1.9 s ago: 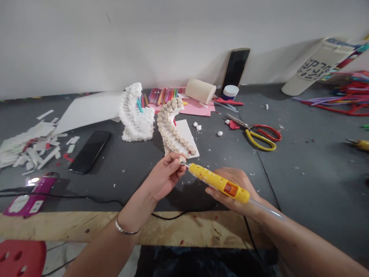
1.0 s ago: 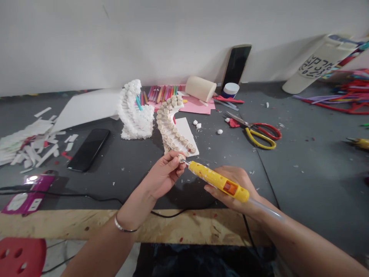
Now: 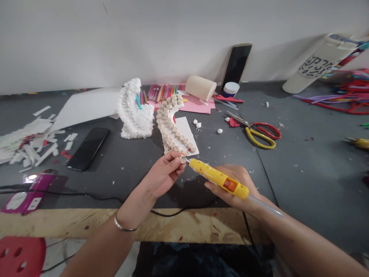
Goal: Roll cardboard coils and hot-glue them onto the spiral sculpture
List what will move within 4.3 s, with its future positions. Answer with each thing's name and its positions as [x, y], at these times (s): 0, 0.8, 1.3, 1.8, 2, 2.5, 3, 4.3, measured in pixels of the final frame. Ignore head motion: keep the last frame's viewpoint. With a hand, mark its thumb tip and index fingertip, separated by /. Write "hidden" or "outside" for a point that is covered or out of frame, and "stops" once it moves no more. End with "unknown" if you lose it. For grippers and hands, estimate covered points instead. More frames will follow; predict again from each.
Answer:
yellow hot glue gun: [219, 178] [217, 182] [223, 171] [237, 162] [250, 143] [235, 165] stops
beige coil-covered spiral sculpture on white base: [172, 128] [172, 128] [172, 128] [172, 128] [172, 128] [172, 128] [172, 128] [185, 119]
small rolled cardboard coil: [182, 159] [181, 158] [181, 158] [171, 149] [168, 146] [166, 145] [162, 143] [179, 155]
left hand: [182, 158]/[181, 158] [181, 157]/[180, 158] [181, 157]/[180, 156] [172, 149]/[171, 148] [171, 147]/[168, 143] [170, 148]/[164, 142] [165, 144]/[160, 142] [179, 158]/[176, 156]
right hand: [205, 180]/[219, 189] [204, 184]/[219, 190] [208, 179]/[214, 187] [216, 165]/[220, 171] [227, 151]/[242, 152] unknown

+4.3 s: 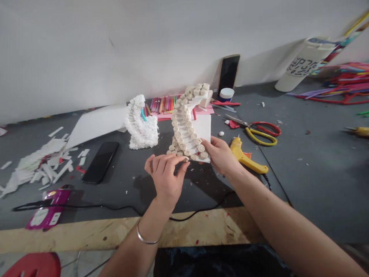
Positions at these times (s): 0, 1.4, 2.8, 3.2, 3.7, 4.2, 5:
beige coil-covered spiral sculpture on white base: [188, 125] [187, 128] [190, 127] [191, 126] [190, 126] [190, 126] [180, 139]
small rolled cardboard coil: [187, 159] [185, 158] [186, 157] [187, 157] [187, 157] [187, 157] [172, 153]
left hand: [187, 162]/[184, 160] [186, 162]/[189, 161] [184, 161]/[184, 157] [185, 161]/[184, 154] [185, 162]/[186, 155] [185, 162]/[186, 156] [173, 155]/[175, 150]
right hand: [198, 140]/[197, 144] [196, 142]/[196, 145] [198, 141]/[198, 143] [199, 140]/[198, 143] [199, 140]/[196, 142] [199, 140]/[197, 143] [199, 152]/[203, 154]

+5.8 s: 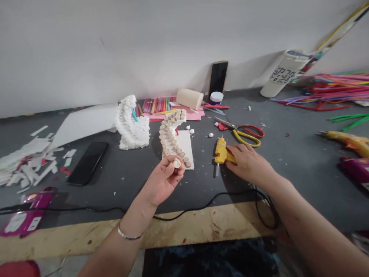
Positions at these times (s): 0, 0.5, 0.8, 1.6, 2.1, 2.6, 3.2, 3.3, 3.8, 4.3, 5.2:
yellow hot glue gun: [224, 154] [218, 157] [209, 177] [207, 179] [206, 179] [206, 180] [206, 178] [207, 178] [208, 166] [201, 164] [204, 139]
small rolled cardboard coil: [177, 163] [174, 161] [176, 163] [178, 164] [178, 164] [176, 162] [178, 164] [178, 164] [175, 161] [174, 157] [166, 156]
left hand: [174, 164]/[179, 163] [173, 160]/[175, 159] [174, 161]/[177, 160] [176, 162]/[178, 162] [176, 162]/[178, 162] [175, 161]/[175, 161] [177, 163]/[176, 163] [177, 163]/[176, 163] [176, 160]/[174, 160] [173, 157]/[171, 160] [166, 154]/[166, 157]
right hand: [228, 161]/[227, 149] [226, 168]/[223, 178] [203, 187]/[213, 194] [200, 186]/[217, 193] [201, 186]/[216, 194] [201, 187]/[212, 193] [200, 185]/[215, 193] [200, 186]/[216, 193] [206, 182]/[213, 188] [215, 169]/[196, 174] [215, 161]/[213, 157]

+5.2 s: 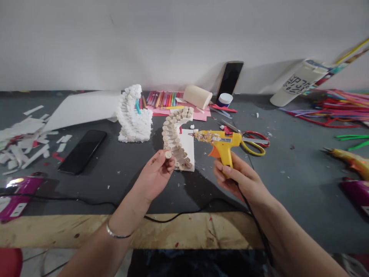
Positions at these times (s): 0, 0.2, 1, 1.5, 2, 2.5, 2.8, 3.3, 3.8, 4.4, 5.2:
yellow hot glue gun: [221, 143] [224, 142] [223, 163] [217, 184] [216, 185] [216, 185] [215, 185] [217, 185] [221, 184] [220, 184] [217, 186]
small rolled cardboard coil: [168, 155] [169, 154] [173, 156] [178, 161] [180, 164] [180, 164] [179, 163] [178, 162] [179, 163] [181, 165] [181, 167]
left hand: [169, 152]/[168, 156] [169, 152]/[169, 157] [172, 154]/[172, 156] [177, 159]/[177, 159] [179, 161]/[178, 162] [179, 161]/[179, 161] [179, 161]/[178, 161] [177, 160]/[178, 160] [178, 160]/[178, 160] [179, 163]/[179, 162] [180, 164]/[176, 162]
right hand: [221, 166]/[219, 161] [225, 162]/[222, 160] [218, 175]/[215, 183] [208, 196]/[207, 193] [203, 195]/[213, 198] [201, 193]/[215, 198] [201, 192]/[217, 197] [202, 189]/[216, 197] [206, 188]/[215, 196] [205, 190]/[216, 197] [202, 190]/[216, 198]

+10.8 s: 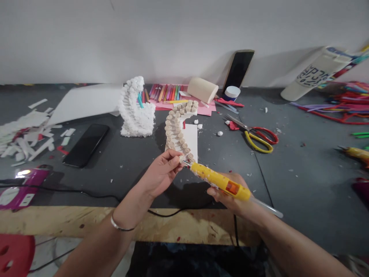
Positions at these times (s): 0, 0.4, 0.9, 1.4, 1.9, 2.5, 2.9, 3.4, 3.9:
yellow hot glue gun: [221, 182] [220, 181] [233, 159] [237, 170] stops
beige coil-covered spiral sculpture on white base: [179, 132] [179, 132] [179, 132] [179, 132] [179, 132] [196, 110] [201, 114] stops
small rolled cardboard coil: [182, 158] [179, 158] [162, 145] [157, 142] [158, 142] [163, 146] [174, 152] stops
left hand: [181, 158]/[179, 156] [179, 157]/[178, 155] [160, 142]/[163, 145] [156, 141]/[155, 142] [155, 138]/[153, 142] [163, 148]/[160, 144] [176, 157]/[176, 152] stops
right hand: [205, 187]/[219, 197] [205, 188]/[218, 196] [219, 166]/[233, 168] [244, 164]/[239, 148] [195, 144]/[198, 151] [204, 137]/[210, 135] [206, 138]/[212, 138] stops

